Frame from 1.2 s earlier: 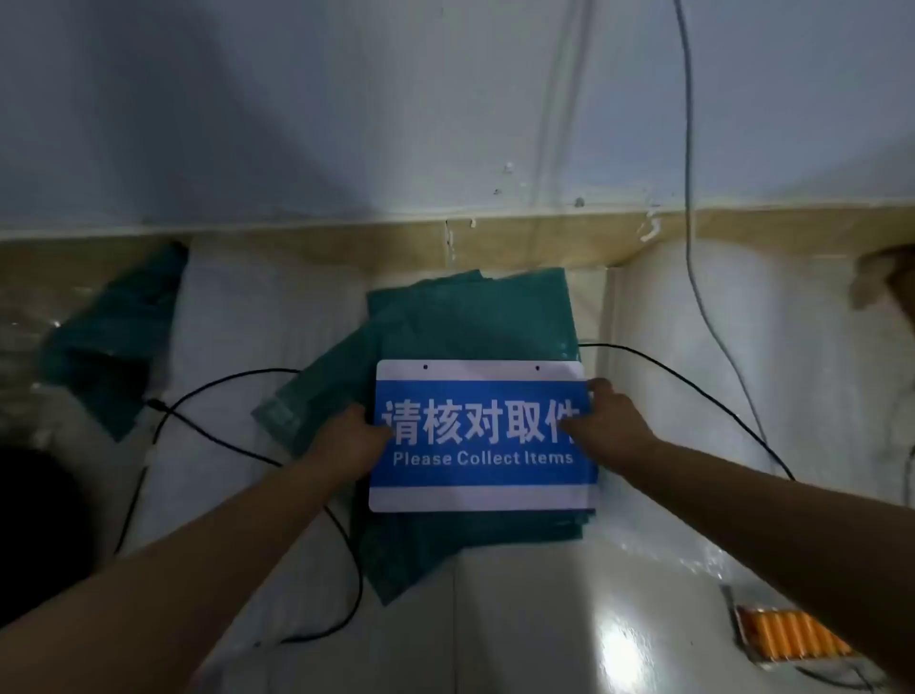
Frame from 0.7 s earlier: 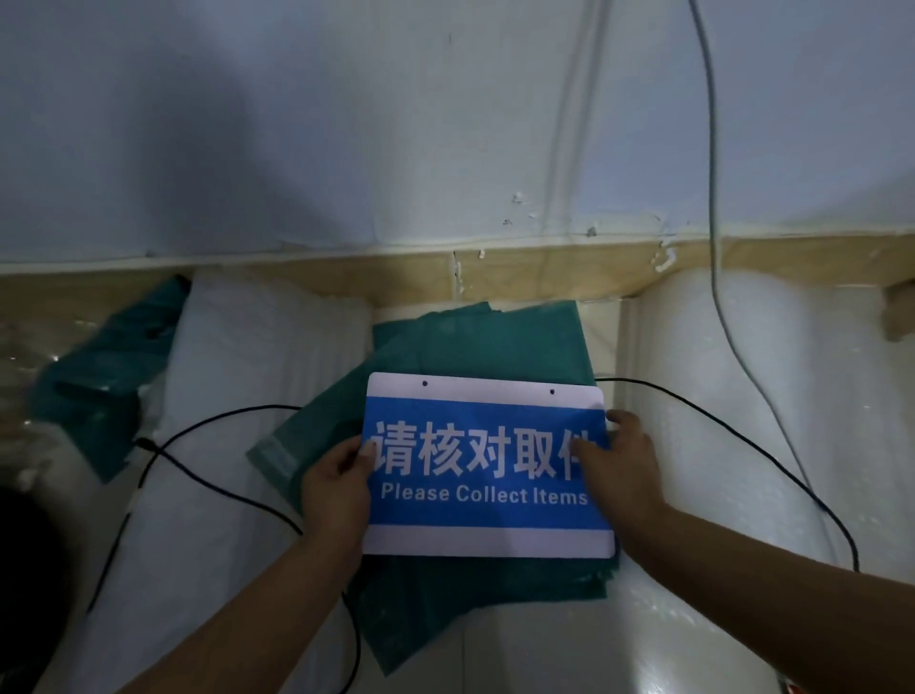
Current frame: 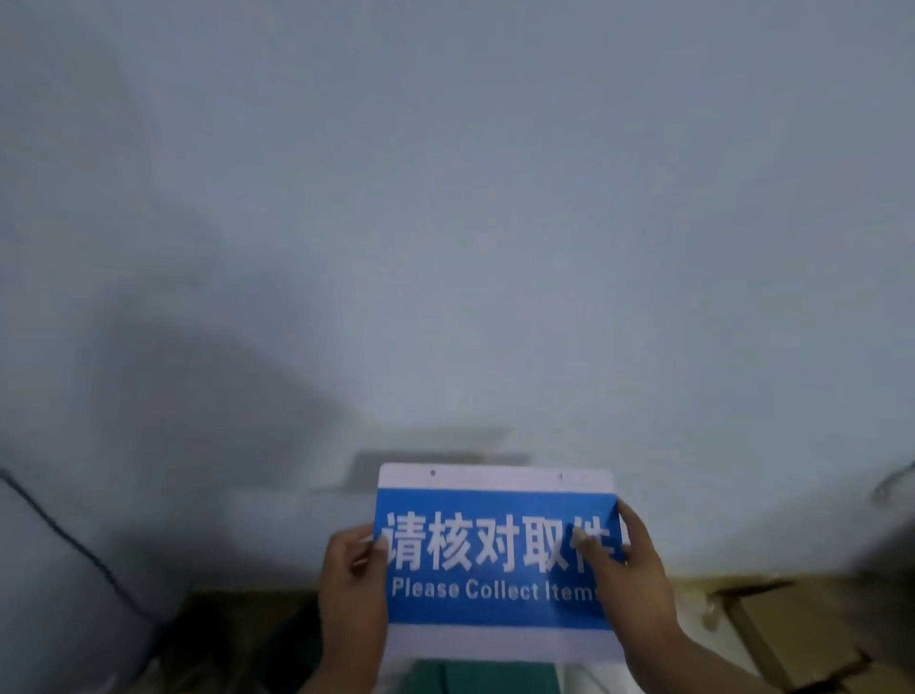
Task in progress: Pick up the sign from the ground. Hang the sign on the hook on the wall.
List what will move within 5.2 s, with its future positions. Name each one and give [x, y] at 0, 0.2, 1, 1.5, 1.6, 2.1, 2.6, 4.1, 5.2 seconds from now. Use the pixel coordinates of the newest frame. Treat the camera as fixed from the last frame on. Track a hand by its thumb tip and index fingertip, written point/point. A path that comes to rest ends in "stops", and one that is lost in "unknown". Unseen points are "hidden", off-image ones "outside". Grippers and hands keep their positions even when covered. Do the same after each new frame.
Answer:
blue and white sign: [499, 561] [515, 396] hidden outside outside outside outside outside outside
left hand: [384, 541]/[379, 540] [352, 373]/[342, 371] unknown
right hand: [578, 525]/[605, 499] [647, 332]/[679, 313] unknown

